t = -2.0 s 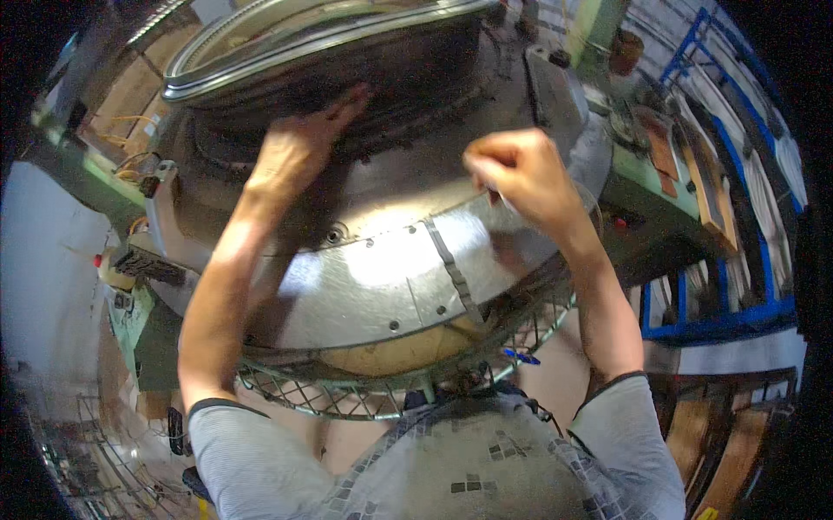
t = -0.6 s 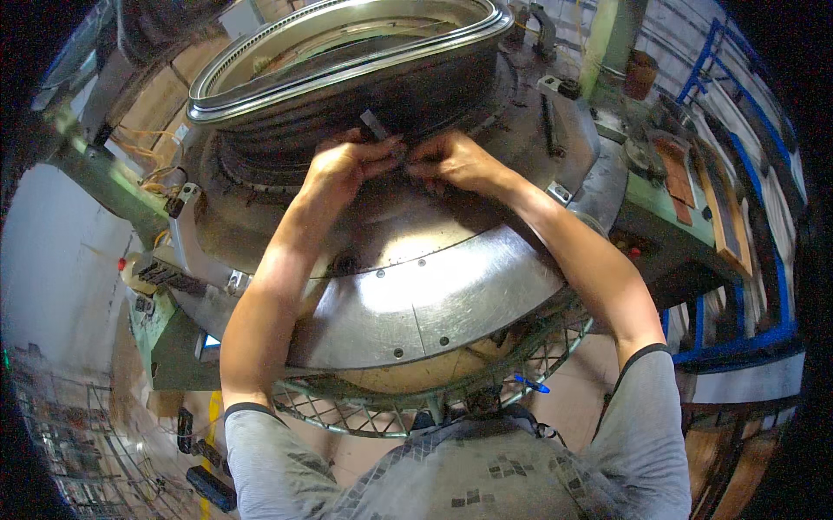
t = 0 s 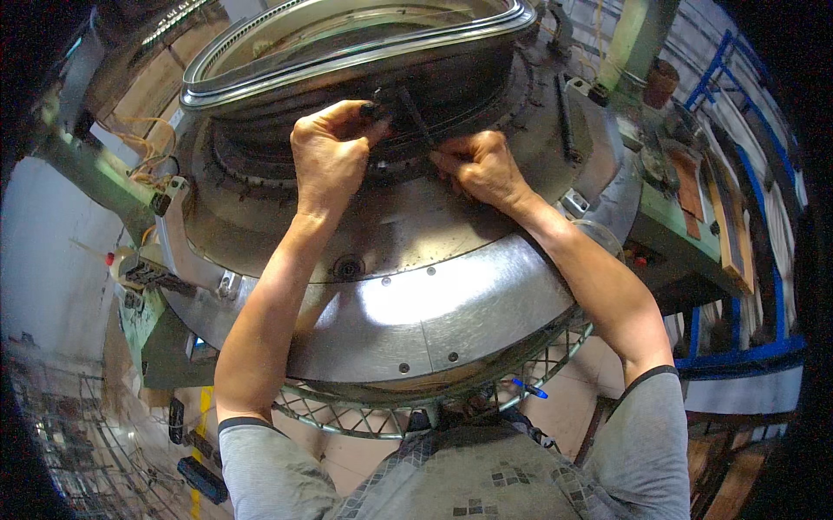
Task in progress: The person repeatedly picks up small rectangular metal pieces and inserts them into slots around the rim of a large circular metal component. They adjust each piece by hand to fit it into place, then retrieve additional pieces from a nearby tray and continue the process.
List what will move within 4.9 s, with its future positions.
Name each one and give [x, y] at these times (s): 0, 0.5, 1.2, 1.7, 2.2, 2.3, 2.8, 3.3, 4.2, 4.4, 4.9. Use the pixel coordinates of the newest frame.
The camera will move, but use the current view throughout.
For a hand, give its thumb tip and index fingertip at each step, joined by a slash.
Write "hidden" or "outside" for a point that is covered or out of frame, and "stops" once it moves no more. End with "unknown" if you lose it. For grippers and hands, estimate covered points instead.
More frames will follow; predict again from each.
bundle of thin flat metal needles: [419, 121] [417, 120] [418, 121] [417, 120] [418, 120] [419, 120] [419, 120] [420, 121] [421, 125] [417, 130] [418, 140]
left hand: [383, 122]/[382, 110] [371, 149]/[382, 140] [378, 163]/[392, 149] [379, 159]/[393, 146] [378, 160]/[391, 147] [377, 161]/[390, 149] [377, 158]/[392, 151] [377, 156]/[399, 146] [388, 153]/[395, 152] [379, 152]/[388, 152] [382, 158]/[384, 162]
right hand: [434, 154]/[440, 163] [432, 152]/[437, 158] [434, 151]/[441, 158] [434, 152]/[439, 157] [437, 154]/[438, 153] [436, 154]/[437, 151] [436, 154]/[437, 153] [443, 156]/[444, 157] [437, 154]/[443, 154] [434, 160]/[440, 160] [443, 177]/[446, 175]

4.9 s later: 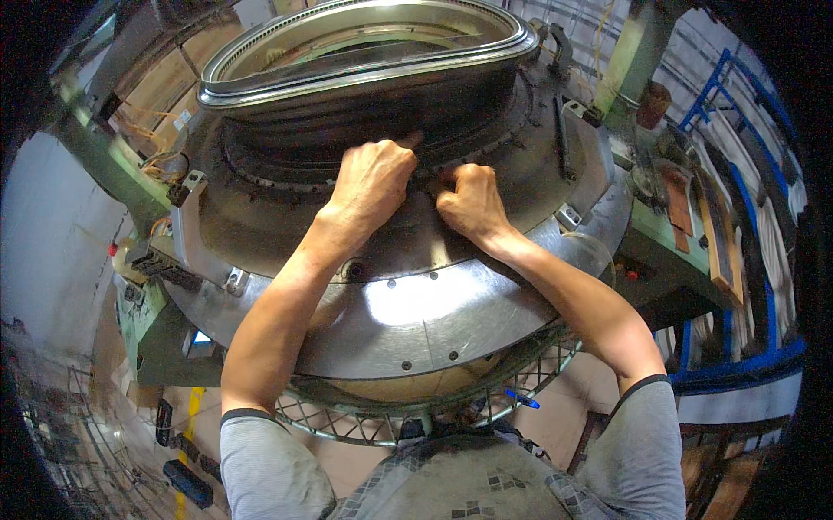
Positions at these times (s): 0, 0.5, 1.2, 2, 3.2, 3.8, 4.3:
bundle of thin flat metal needles: [424, 153] hidden hidden [410, 138] [436, 130] stops
left hand: [390, 169]/[392, 173] [381, 141]/[383, 140] [369, 142]/[403, 92] [416, 142]/[410, 131] [424, 180]/[430, 151] stops
right hand: [446, 190]/[449, 188] [410, 125]/[425, 124] [417, 117]/[408, 115] [427, 180]/[427, 178] [452, 168]/[451, 174] stops

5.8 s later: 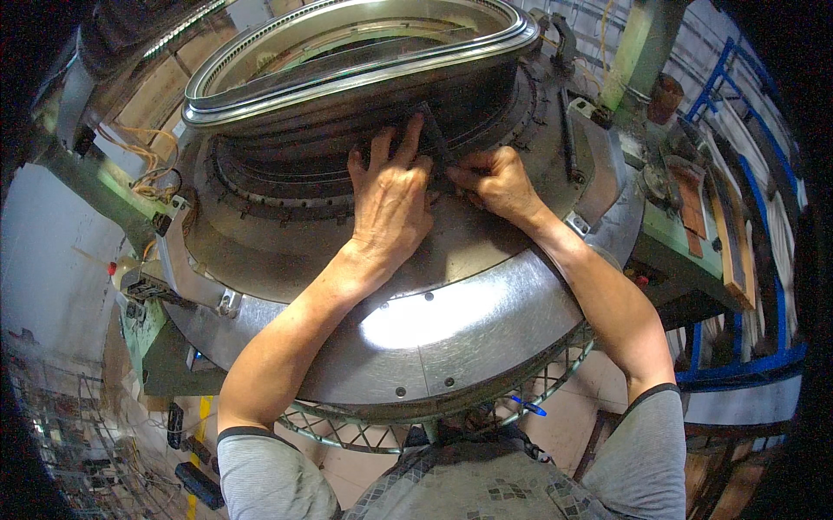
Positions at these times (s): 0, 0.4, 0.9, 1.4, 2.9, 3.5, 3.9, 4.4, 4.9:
bundle of thin flat metal needles: [435, 135] [435, 135] [436, 135] [436, 135] [437, 139] [439, 140] [438, 141] [432, 151] [427, 153]
left hand: [426, 195]/[424, 164] [425, 196]/[421, 167] [427, 193]/[423, 164] [430, 194]/[423, 163] [430, 195]/[423, 162] [432, 193]/[420, 162] [431, 193]/[419, 162] [412, 186]/[406, 172] [415, 200]/[433, 125]

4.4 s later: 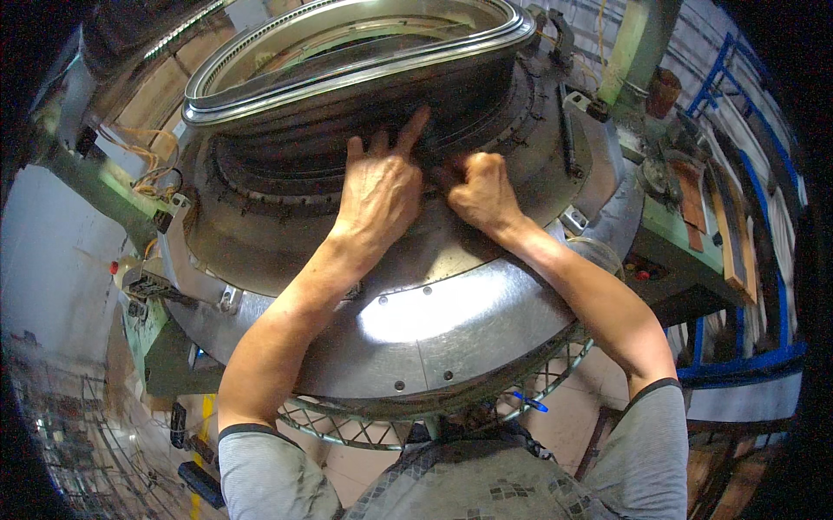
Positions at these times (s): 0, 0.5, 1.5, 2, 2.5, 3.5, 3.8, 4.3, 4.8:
left hand: [410, 182]/[404, 168] [413, 195]/[430, 121] [395, 163]/[371, 144] [380, 167]/[386, 131] [369, 156]/[398, 100] [359, 152]/[404, 120] [267, 195]/[270, 156] [482, 221]/[470, 162] [689, 341]/[698, 318]
right hand: [445, 171]/[453, 172] [450, 179]/[452, 178] [418, 121]/[445, 117] [412, 120]/[447, 120] [415, 113]/[404, 111] [570, 297]/[568, 283] [587, 406]/[583, 408] [631, 373]/[627, 368] [748, 231]/[745, 230]

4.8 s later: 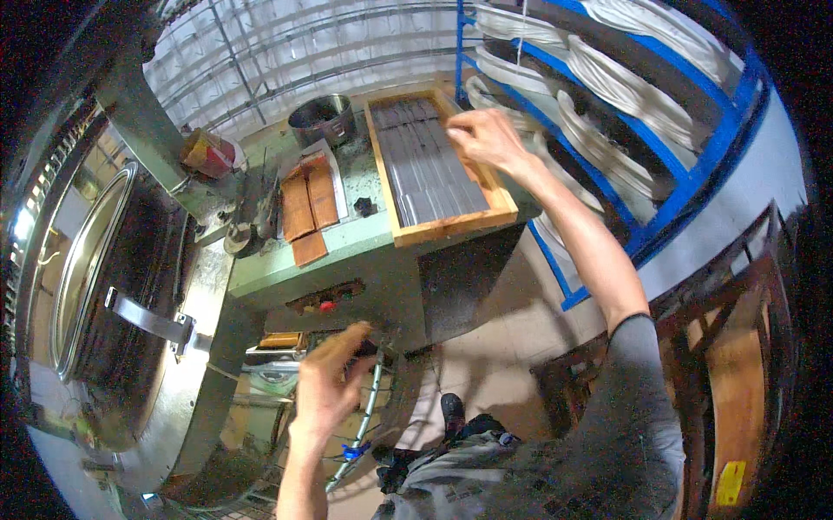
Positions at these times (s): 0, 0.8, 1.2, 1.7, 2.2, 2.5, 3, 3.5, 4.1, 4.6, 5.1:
second bundle of thin flat metal needles: hidden hidden [342, 206] [173, 405] [166, 466] [227, 492] [227, 487] [232, 496] [230, 504] [226, 489] [232, 496]
left hand: [366, 362]/[360, 331] [382, 384]/[369, 368] [328, 307]/[309, 291] [179, 404]/[161, 391] [181, 478]/[175, 464] [234, 502]/[232, 489] [234, 496]/[230, 481] [244, 513]/[241, 499] [238, 517]/[236, 504] [222, 489]/[222, 478] [238, 499]/[235, 488]
right hand: [454, 134]/[456, 133] [428, 121]/[429, 116] [380, 221]/[361, 208] [218, 412]/[192, 396] [162, 469]/[145, 451] [212, 481]/[215, 469] [214, 474]/[212, 467] [213, 480]/[221, 479] [210, 489]/[221, 488] [219, 480]/[216, 472] [214, 478]/[220, 477]

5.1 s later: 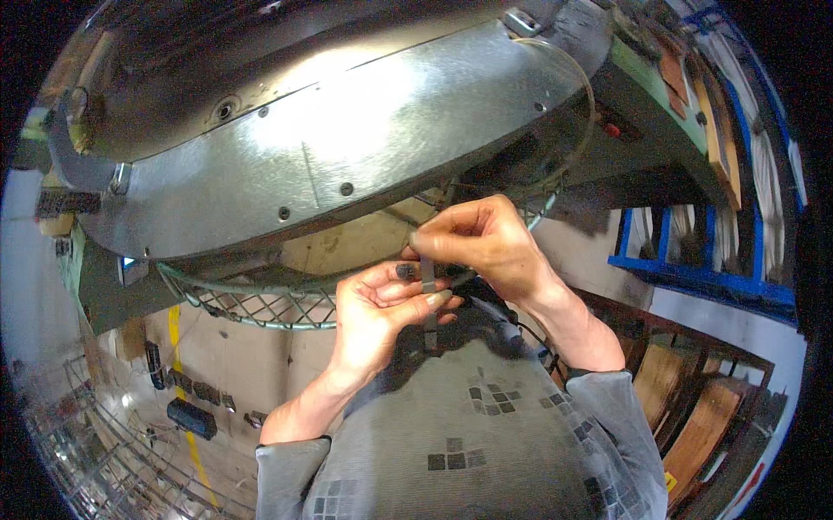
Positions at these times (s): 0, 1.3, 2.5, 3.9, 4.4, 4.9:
second bundle of thin flat metal needles: [428, 286] [494, 317] [493, 309] [451, 285] [477, 294] [491, 303]
left hand: [435, 295]/[430, 271] [492, 329]/[491, 308] [491, 323]/[490, 301] [461, 311]/[454, 280] [483, 324]/[476, 293] [493, 335]/[488, 301]
right hand: [421, 244]/[413, 244] [503, 294]/[502, 279] [504, 282]/[508, 274] [444, 253]/[436, 245] [476, 265]/[465, 257] [492, 271]/[478, 262]

